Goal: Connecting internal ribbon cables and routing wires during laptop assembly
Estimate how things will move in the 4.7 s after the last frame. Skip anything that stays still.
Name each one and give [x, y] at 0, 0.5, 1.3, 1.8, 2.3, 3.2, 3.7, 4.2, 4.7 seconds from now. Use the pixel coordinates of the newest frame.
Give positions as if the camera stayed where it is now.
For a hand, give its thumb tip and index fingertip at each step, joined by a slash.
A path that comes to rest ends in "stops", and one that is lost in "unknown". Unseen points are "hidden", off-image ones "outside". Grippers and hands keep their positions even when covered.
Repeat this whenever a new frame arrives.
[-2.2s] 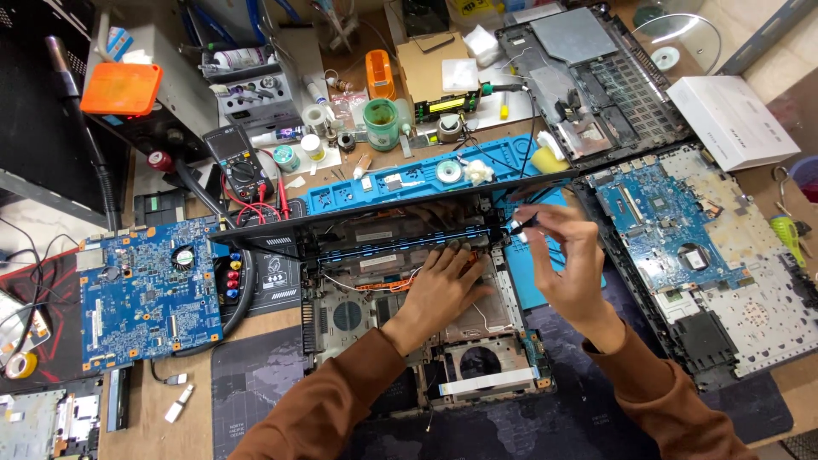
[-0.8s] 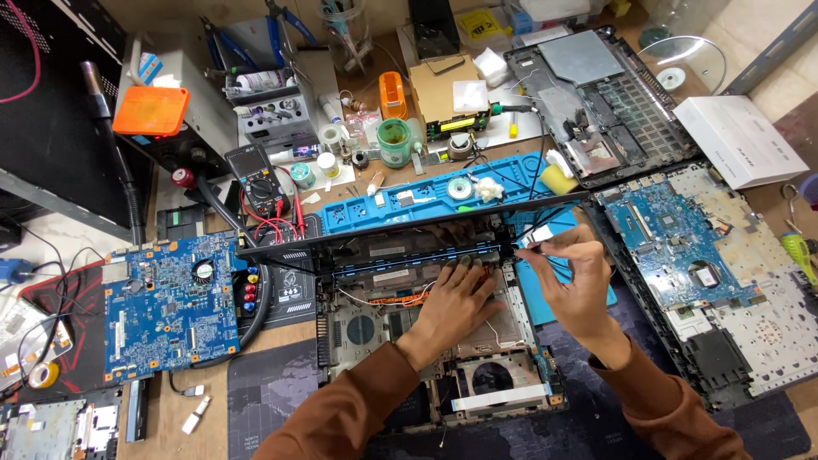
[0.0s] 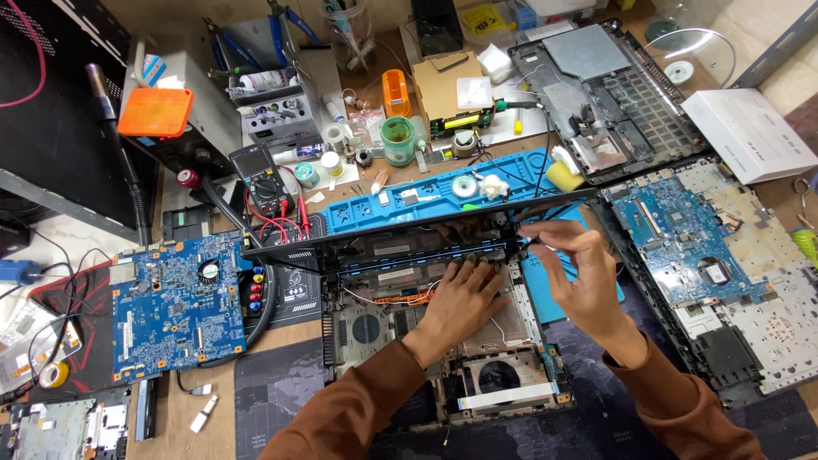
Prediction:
open laptop chassis with screen: [432, 309] [433, 306] [439, 302] [439, 298] [438, 293] [434, 299] [434, 303] stops
black-handled screwdriver: [532, 243] [538, 240] [540, 228] [543, 220] hidden hidden [541, 235] hidden hidden
left hand: [509, 299]/[503, 276] [510, 298]/[506, 276] [516, 295]/[522, 279] [465, 188]/[490, 167] [467, 181]/[491, 158] [467, 183]/[487, 158] [467, 194]/[491, 169] [470, 196]/[492, 171] [473, 200]/[491, 173]
right hand: [532, 246]/[545, 239] [537, 241]/[554, 235] [547, 227]/[560, 215] [542, 224]/[551, 207] [536, 230]/[550, 215] [537, 233]/[541, 219] [541, 240]/[558, 230] [539, 244]/[544, 235] [547, 235]/[555, 228]

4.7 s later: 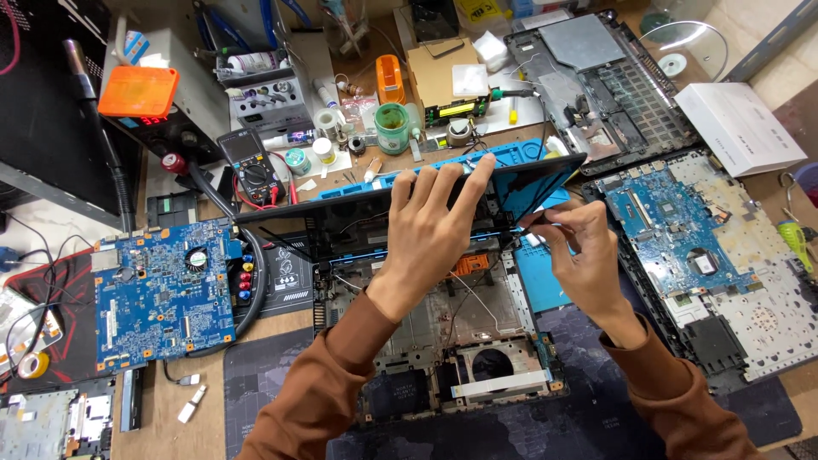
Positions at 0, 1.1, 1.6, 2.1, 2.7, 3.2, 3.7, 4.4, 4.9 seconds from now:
open laptop chassis with screen: [429, 293] [415, 269] [409, 261] stops
black-handled screwdriver: hidden [517, 300] [517, 299] [517, 299] [507, 270] [539, 239] hidden hidden hidden
left hand: [470, 186]/[490, 158] [447, 178]/[436, 169] [441, 153]/[426, 143] [439, 145]/[421, 131] [422, 158]/[418, 122] [432, 167]/[437, 133] [459, 204]/[470, 176] [484, 227]/[485, 226] [494, 225]/[490, 231]
right hand: [543, 222]/[552, 215] [446, 330]/[441, 297] [444, 327]/[446, 299] [445, 330]/[446, 294] [483, 281]/[478, 265] [534, 240]/[539, 211] [504, 229]/[496, 214] stops

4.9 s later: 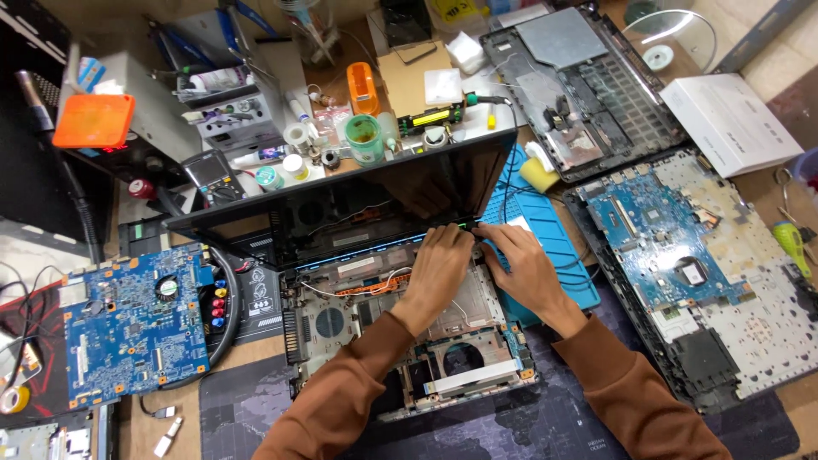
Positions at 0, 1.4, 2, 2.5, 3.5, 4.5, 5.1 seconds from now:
thin white wire: [377, 284] [377, 284] [377, 284] [377, 284] [377, 284] [375, 367] [331, 385]
left hand: [470, 241]/[466, 247] [463, 247]/[463, 251] [464, 256]/[468, 258] [465, 255]/[472, 256] [433, 280]/[429, 270] [394, 349]/[389, 358] [337, 341]/[345, 361]
right hand: [485, 243]/[474, 228] [484, 245]/[473, 229] [483, 246]/[473, 227] [483, 247]/[473, 227] [479, 248]/[471, 233] [378, 301]/[367, 288] [336, 333]/[319, 307]

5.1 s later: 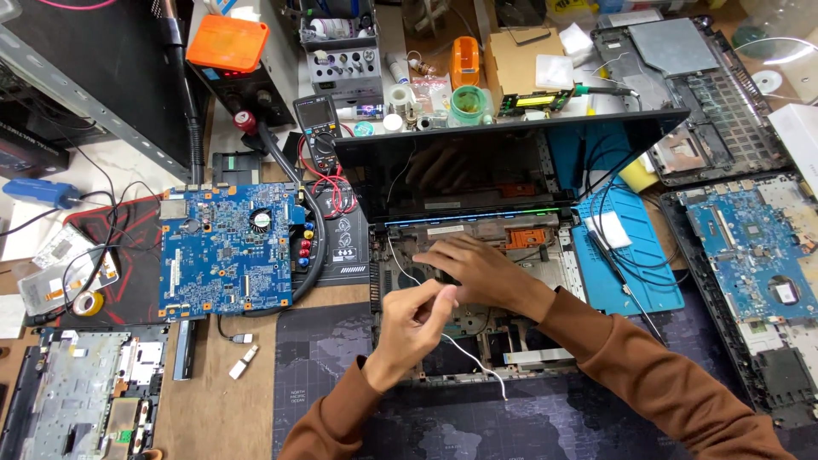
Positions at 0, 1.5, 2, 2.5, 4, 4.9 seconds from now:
thin white wire: [440, 332] [465, 285] [448, 293] [427, 297] [430, 298] [436, 297]
left hand: [454, 291]/[457, 311] [377, 241]/[386, 235] [378, 243]/[388, 234] [379, 246]/[390, 235] [387, 248]/[390, 245] [376, 246]/[387, 225]
right hand: [431, 289]/[417, 261] [426, 263]/[420, 251] [432, 259]/[426, 256] [421, 256]/[425, 255] [409, 248]/[406, 248] [413, 247]/[408, 244]

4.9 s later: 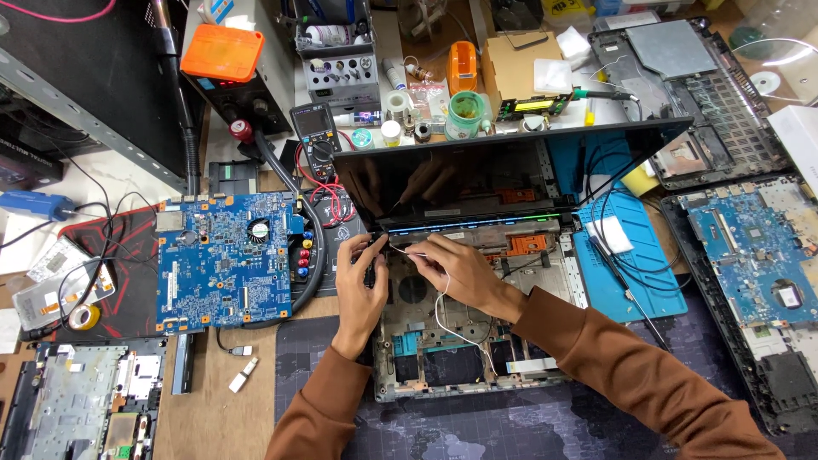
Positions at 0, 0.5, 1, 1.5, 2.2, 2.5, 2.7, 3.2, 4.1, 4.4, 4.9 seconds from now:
thin white wire: [437, 307] [425, 313] [420, 311] [412, 312] [408, 314] [409, 315] [410, 313] [417, 319] [420, 316] [403, 315] [391, 324]
left hand: [375, 256]/[386, 234] [371, 258]/[383, 233] [370, 257]/[387, 247] [373, 260]/[389, 253] [376, 263]/[393, 257] [376, 263]/[393, 255] [377, 264]/[392, 255] [385, 271]/[397, 259] [387, 278]/[396, 268] stops
right hand: [413, 257]/[408, 254] [412, 259]/[409, 261] [405, 259]/[401, 258] [408, 259]/[406, 258] [414, 254]/[404, 256] [408, 256]/[406, 259] [406, 259]/[404, 263] [417, 270]/[412, 274] [420, 266]/[422, 267] stops

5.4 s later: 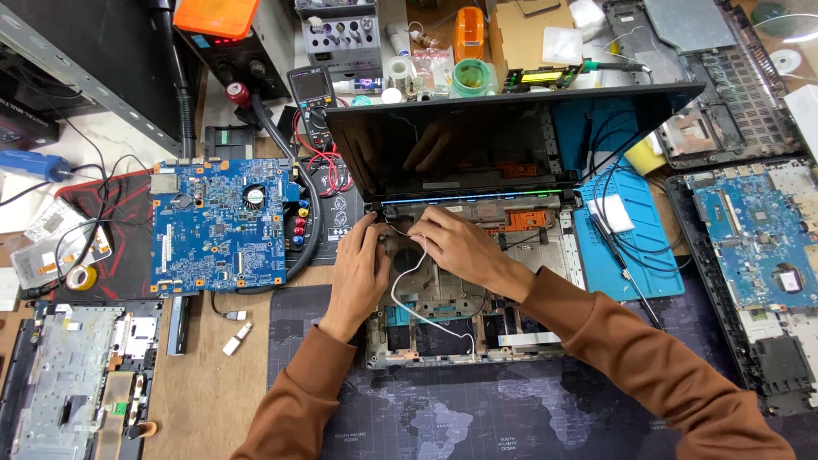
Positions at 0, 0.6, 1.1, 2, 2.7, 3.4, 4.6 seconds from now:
thin white wire: [394, 294] [393, 291] [391, 289] [392, 290] [389, 295] [478, 243] [468, 254]
left hand: [380, 249]/[389, 230] [381, 250]/[393, 234] [381, 251]/[396, 236] [381, 252]/[396, 238] [380, 252]/[395, 238] [383, 252]/[399, 238] [399, 262]/[416, 252]
right hand: [417, 238]/[416, 240] [416, 233]/[416, 237] [407, 229]/[411, 228] [406, 227]/[409, 225] [409, 235]/[414, 242] [433, 247]/[435, 250] [436, 250]/[439, 250]

